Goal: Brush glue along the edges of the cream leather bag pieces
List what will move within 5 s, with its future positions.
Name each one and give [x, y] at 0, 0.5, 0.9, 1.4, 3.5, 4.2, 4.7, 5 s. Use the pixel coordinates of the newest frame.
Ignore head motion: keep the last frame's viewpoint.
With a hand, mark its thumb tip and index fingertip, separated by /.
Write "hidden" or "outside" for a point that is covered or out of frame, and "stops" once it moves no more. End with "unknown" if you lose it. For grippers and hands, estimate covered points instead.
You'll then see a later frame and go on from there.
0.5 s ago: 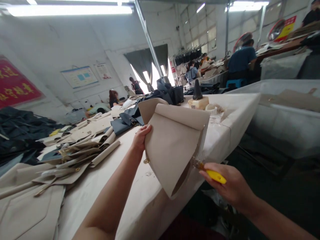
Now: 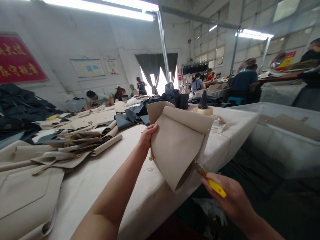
cream leather bag: [178, 142] [177, 141] [178, 141] [172, 138] [170, 137] [172, 142] [168, 138] [171, 142]
yellow-handled glue brush: [209, 180] [212, 179] [217, 170] [276, 187] [285, 175] [237, 109] [232, 112] [229, 113]
left hand: [159, 126]/[160, 126] [157, 128]/[159, 128] [157, 129]/[159, 129] [157, 125]/[159, 123] [151, 130]/[151, 123] [159, 124]/[159, 121] [154, 126]/[153, 124] [155, 124]/[157, 126]
right hand: [206, 182]/[205, 176] [205, 179]/[205, 178] [211, 174]/[210, 173] [277, 181]/[272, 182] [287, 169]/[280, 171] [237, 104]/[237, 110] unknown

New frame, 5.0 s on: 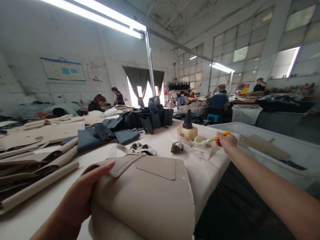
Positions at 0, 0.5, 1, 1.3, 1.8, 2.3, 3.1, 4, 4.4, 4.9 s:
cream leather bag: [142, 197] [144, 205] [139, 215] [139, 219] [141, 218] [141, 212] [138, 208] [136, 230] stops
yellow-handled glue brush: [217, 137] [218, 167] [200, 178] [198, 175] [206, 193] [207, 181] [199, 174] [216, 219] outside [212, 204]
left hand: [118, 164]/[124, 162] [111, 170]/[118, 166] [108, 174]/[118, 169] [114, 176]/[121, 172] [115, 176]/[122, 171] [115, 176]/[122, 170] [111, 176]/[116, 172] [111, 196]/[112, 194] [110, 200]/[111, 200] [109, 200]/[111, 199]
right hand: [217, 132]/[217, 136] [216, 159]/[217, 164] [193, 174]/[200, 182] [190, 171]/[196, 177] [197, 189]/[203, 199] [200, 174]/[204, 182] [195, 169]/[196, 174] [211, 211]/[213, 220] outside [203, 197]/[210, 209]

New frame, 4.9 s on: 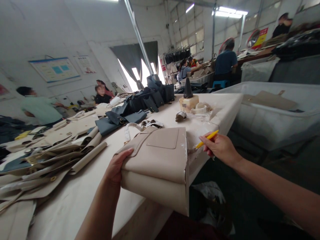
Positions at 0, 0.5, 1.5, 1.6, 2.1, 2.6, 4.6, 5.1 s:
cream leather bag: [156, 164] [156, 165] [164, 142] [164, 143] [165, 145] [166, 146] [165, 153] [161, 129]
yellow-handled glue brush: [203, 142] [226, 161] [218, 147] [209, 150] [206, 131] [205, 164] hidden hidden
left hand: [134, 151]/[135, 151] [135, 146]/[140, 143] [141, 143]/[143, 141] [141, 144]/[143, 143] [140, 147]/[144, 146] [141, 148]/[145, 147] [143, 146]/[148, 137] [139, 121]/[136, 115]
right hand: [197, 138]/[203, 146] [224, 156]/[223, 162] [216, 139]/[217, 146] [205, 142]/[208, 150] [199, 128]/[203, 135] [200, 157]/[203, 164] unknown

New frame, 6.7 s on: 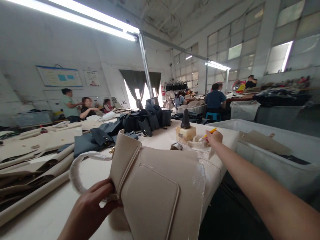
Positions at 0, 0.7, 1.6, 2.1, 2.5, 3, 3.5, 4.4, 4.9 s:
cream leather bag: [159, 190] [158, 202] [155, 203] [155, 201] [155, 200] [154, 200] [154, 199] [153, 197] [151, 198]
yellow-handled glue brush: [207, 134] [227, 143] [217, 186] [217, 201] [212, 172] [220, 201] [225, 205] outside outside
left hand: [116, 197]/[114, 198] [119, 198]/[113, 201] [119, 199]/[116, 199] [120, 198]/[116, 201] [119, 199]/[115, 202] [119, 198]/[113, 203] [121, 198]/[113, 204] [120, 202]/[112, 205] [118, 205]/[106, 209]
right hand: [205, 128]/[205, 129] [226, 138]/[226, 143] [210, 181]/[216, 195] [211, 191]/[218, 208] [205, 169]/[208, 176] [211, 190]/[218, 205] [220, 195]/[224, 209] outside outside

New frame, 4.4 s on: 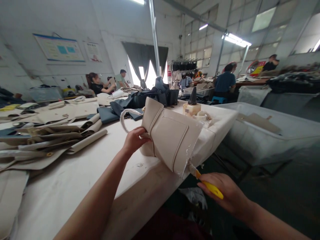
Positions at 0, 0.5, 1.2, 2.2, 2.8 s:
yellow-handled glue brush: [204, 181] [211, 161] [208, 173] [207, 163] [214, 159]
right hand: [203, 185]/[200, 182] [209, 157]/[210, 163] [205, 175]/[203, 173] [204, 155]/[206, 167] [211, 155]/[210, 161]

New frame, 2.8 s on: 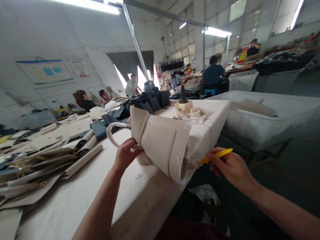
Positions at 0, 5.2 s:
cream leather bag: [160, 143] [101, 130]
yellow-handled glue brush: [210, 158] [199, 110]
left hand: [142, 148]/[136, 150] [69, 104]/[68, 105]

